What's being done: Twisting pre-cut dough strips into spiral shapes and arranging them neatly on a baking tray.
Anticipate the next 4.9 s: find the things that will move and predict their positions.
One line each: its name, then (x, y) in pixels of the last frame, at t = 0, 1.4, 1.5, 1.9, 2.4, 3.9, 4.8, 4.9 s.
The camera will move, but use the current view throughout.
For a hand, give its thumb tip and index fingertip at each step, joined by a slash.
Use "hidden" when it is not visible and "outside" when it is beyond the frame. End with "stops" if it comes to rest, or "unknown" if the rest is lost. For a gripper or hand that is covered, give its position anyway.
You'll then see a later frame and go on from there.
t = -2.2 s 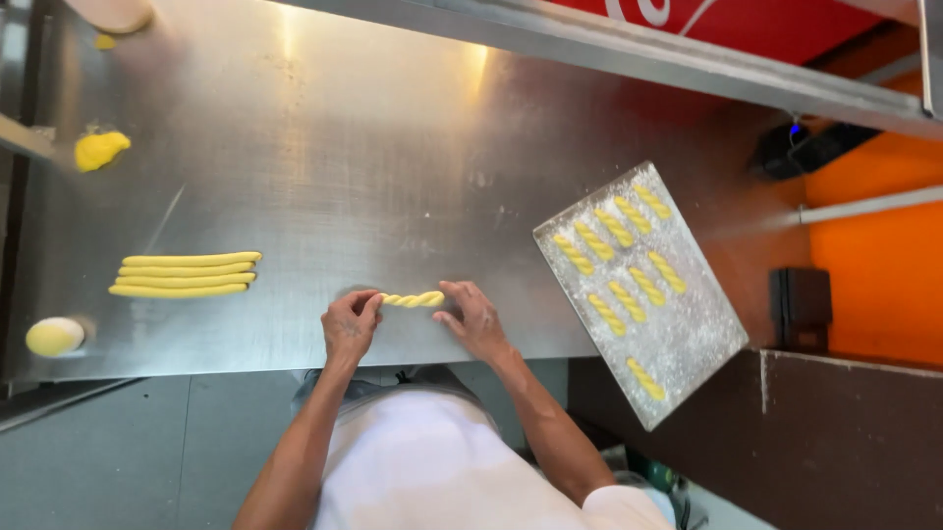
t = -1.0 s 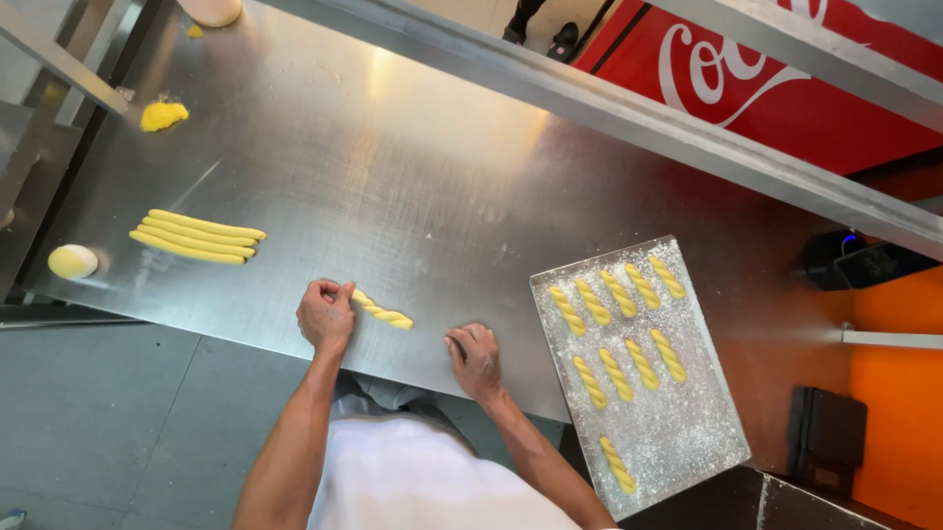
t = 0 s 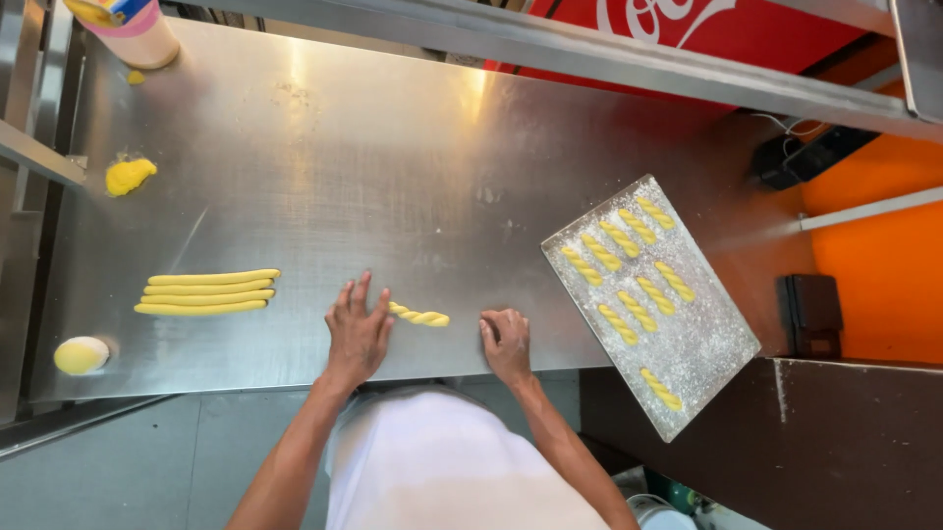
twisted yellow dough piece: (418, 315) (435, 300) (437, 298) (442, 302) (445, 311) (456, 317) (720, 267) (719, 268)
left hand: (388, 321)/(389, 293) (397, 302)/(403, 289) (401, 304)/(408, 295) (406, 300)/(420, 276) (419, 316)/(431, 304) (420, 316)/(440, 289) (701, 260)/(709, 256) (699, 261)/(708, 257)
right hand: (484, 321)/(484, 317) (441, 318)/(466, 279) (457, 324)/(478, 286) (460, 338)/(472, 300) (456, 324)/(460, 304) (468, 344)/(480, 315) (720, 281)/(729, 269) (721, 281)/(729, 270)

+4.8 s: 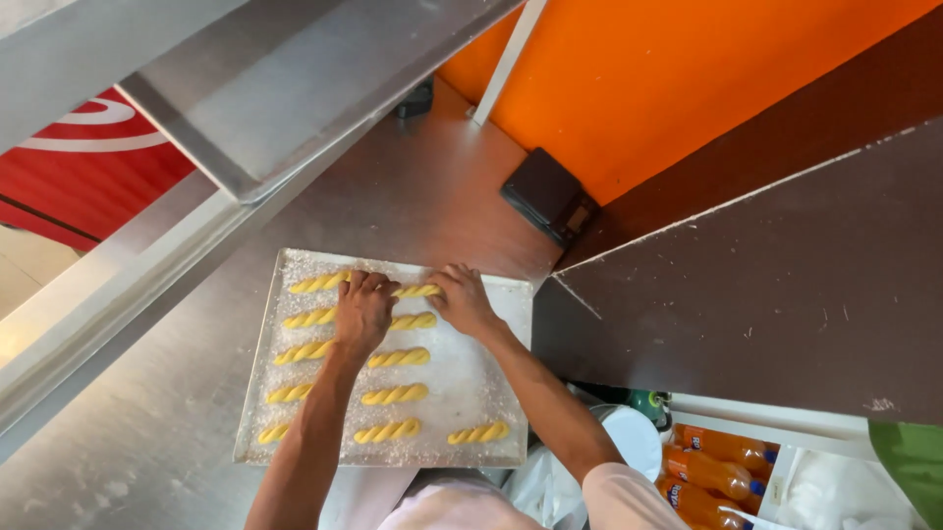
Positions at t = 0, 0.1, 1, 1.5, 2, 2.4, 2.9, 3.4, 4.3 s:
left hand: (394, 301)/(397, 289) (396, 300)/(399, 289) (382, 304)/(387, 292) (396, 306)/(394, 293) (386, 304)/(391, 284) (317, 377)/(313, 358) (378, 317)/(380, 301) (407, 306)/(411, 293) (380, 307)/(386, 295)
right hand: (430, 301)/(427, 283) (431, 300)/(428, 284) (439, 300)/(435, 283) (439, 303)/(438, 289) (440, 303)/(439, 286) (477, 321)/(480, 308) (438, 306)/(437, 286) stops

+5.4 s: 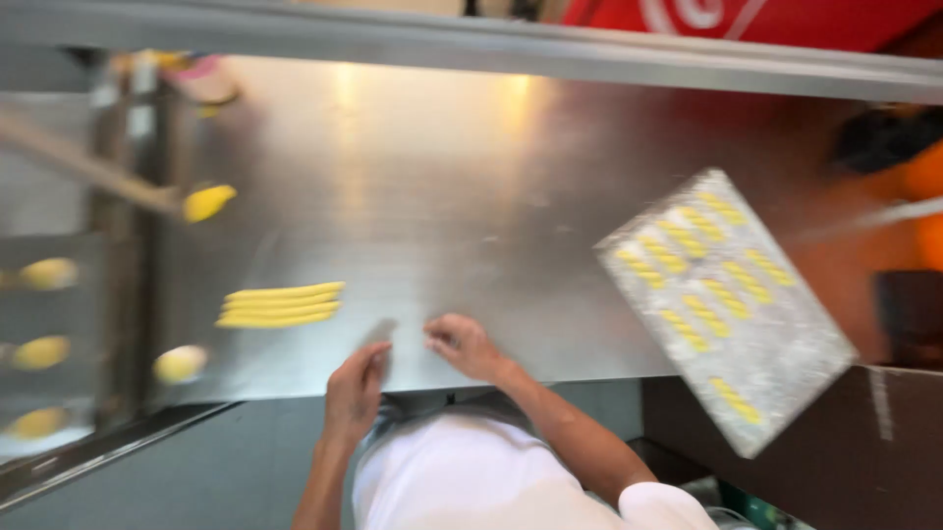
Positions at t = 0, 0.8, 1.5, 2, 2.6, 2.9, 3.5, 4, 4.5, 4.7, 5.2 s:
yellow dough strip: (276, 321) (276, 321) (486, 272) (459, 288) (451, 350) (473, 262) (458, 250) (463, 271) (482, 319) (486, 320) (502, 331)
left hand: (376, 358)/(388, 348) (205, 362)/(187, 325) (483, 288)/(480, 269) (448, 289)/(445, 283) (402, 356)/(399, 356) (412, 271)/(413, 262) (428, 259)/(423, 255) (424, 285)/(417, 276) (413, 329)/(413, 321) (415, 336)/(417, 329) (512, 409)/(520, 398)
right hand: (428, 343)/(428, 333) (240, 343)/(236, 349) (520, 257)/(524, 235) (474, 228)/(482, 201) (506, 361)/(506, 352) (529, 258)/(526, 247) (485, 184)/(492, 162) (495, 198)/(507, 177) (521, 369)/(552, 347) (543, 366)/(557, 348) (561, 373)/(560, 374)

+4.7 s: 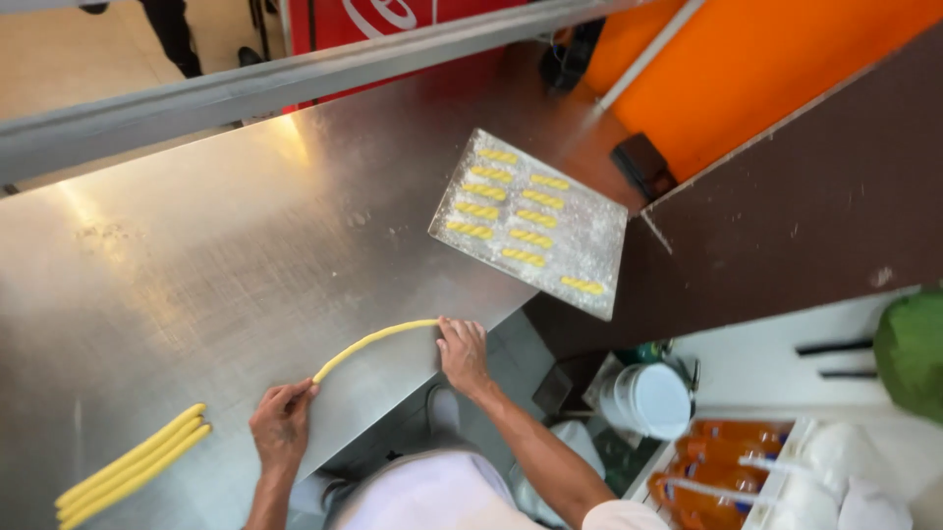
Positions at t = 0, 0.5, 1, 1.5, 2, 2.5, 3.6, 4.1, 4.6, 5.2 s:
yellow dough strip: (373, 337) (400, 335) (401, 344) (376, 351) (349, 357) (369, 349) (371, 354) (366, 355) stops
left hand: (313, 388)/(311, 381) (435, 390)/(436, 376) (414, 366)/(421, 362) (359, 355)/(362, 357) (307, 367)/(306, 375) (338, 368)/(335, 375) (332, 360)/(325, 375) (310, 370)/(318, 373) (320, 413)/(325, 374) (328, 394)/(325, 364)
right hand: (439, 341)/(440, 319) (455, 336)/(454, 337) (436, 359)/(431, 337) (372, 388)/(376, 357) (375, 355)/(362, 346) (400, 329)/(402, 333) (428, 336)/(420, 335) (425, 337)/(420, 335) (404, 349)/(403, 345) (404, 355)/(407, 347)

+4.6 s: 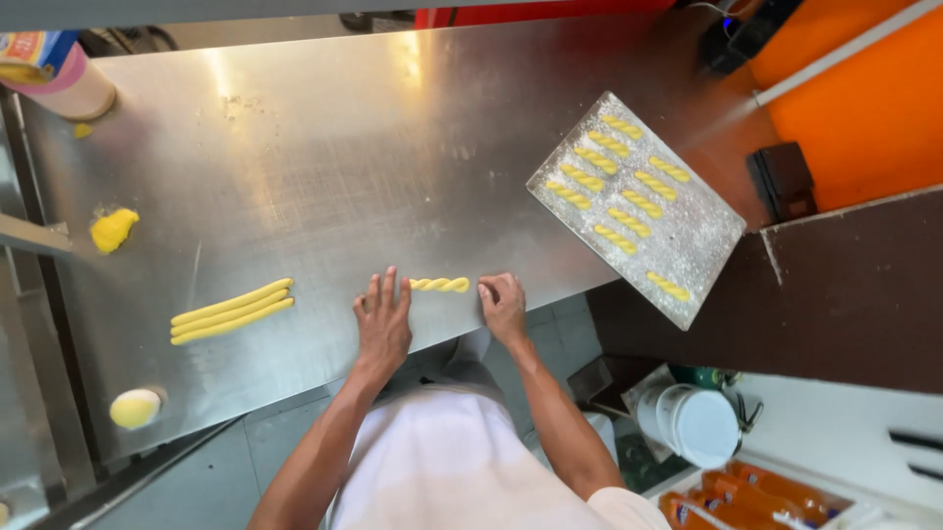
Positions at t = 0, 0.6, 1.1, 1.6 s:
left hand: (394, 316)/(408, 283) (404, 303)/(409, 275) (416, 310)/(414, 277) (421, 288)/(425, 280)
right hand: (482, 285)/(482, 281) (480, 291)/(485, 284) (474, 293)/(479, 279) (465, 290)/(461, 273)

